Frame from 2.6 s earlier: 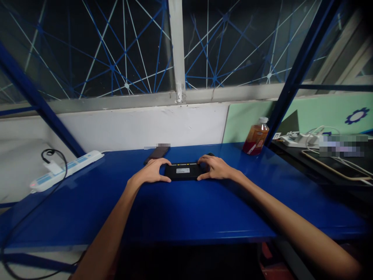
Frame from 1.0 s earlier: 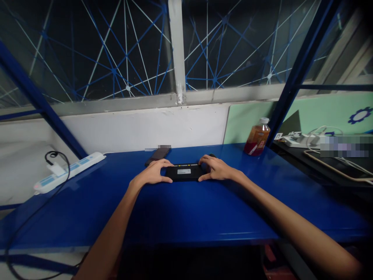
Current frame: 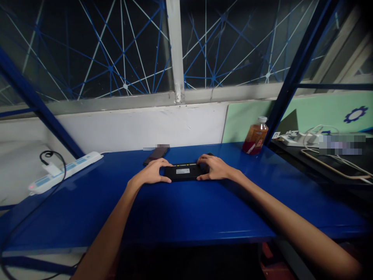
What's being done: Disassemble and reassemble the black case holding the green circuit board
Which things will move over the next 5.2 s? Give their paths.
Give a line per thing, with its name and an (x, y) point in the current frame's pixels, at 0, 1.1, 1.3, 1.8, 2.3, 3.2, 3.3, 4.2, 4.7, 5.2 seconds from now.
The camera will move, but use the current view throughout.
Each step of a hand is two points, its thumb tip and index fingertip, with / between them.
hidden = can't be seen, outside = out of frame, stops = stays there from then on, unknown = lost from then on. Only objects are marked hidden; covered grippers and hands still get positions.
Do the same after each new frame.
left hand: (171, 181)/(174, 167) (174, 184)/(176, 166) (177, 183)/(179, 166) (177, 182)/(178, 167) (178, 184)/(179, 167) (178, 184)/(179, 167) (178, 184)/(179, 167) (178, 186)/(179, 169) stops

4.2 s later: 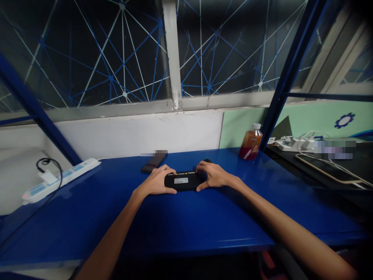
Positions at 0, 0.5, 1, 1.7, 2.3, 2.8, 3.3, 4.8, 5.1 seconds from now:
left hand: (176, 193)/(177, 176) (177, 194)/(177, 177) (176, 194)/(178, 176) (179, 191)/(179, 176) (179, 192)/(178, 176) (179, 192)/(178, 176) (179, 191)/(178, 176) (171, 191)/(172, 172) (168, 190)/(168, 176)

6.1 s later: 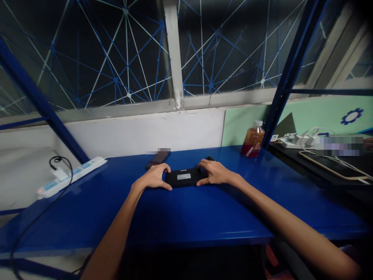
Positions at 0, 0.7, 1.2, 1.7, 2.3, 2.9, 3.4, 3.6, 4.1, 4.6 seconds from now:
left hand: (171, 190)/(170, 173) (171, 188)/(173, 173) (181, 191)/(183, 168) (182, 190)/(186, 172) (182, 188)/(185, 172) (182, 188)/(183, 171) (181, 190)/(183, 173) (181, 190)/(183, 173) (176, 188)/(179, 172) (178, 188)/(180, 174)
right hand: (198, 186)/(198, 170) (198, 186)/(197, 170) (193, 190)/(192, 171) (190, 189)/(192, 172) (190, 189)/(188, 170) (187, 187)/(186, 171) (187, 189)/(186, 173) (188, 188)/(186, 172) (187, 188)/(186, 172) (190, 188)/(189, 170)

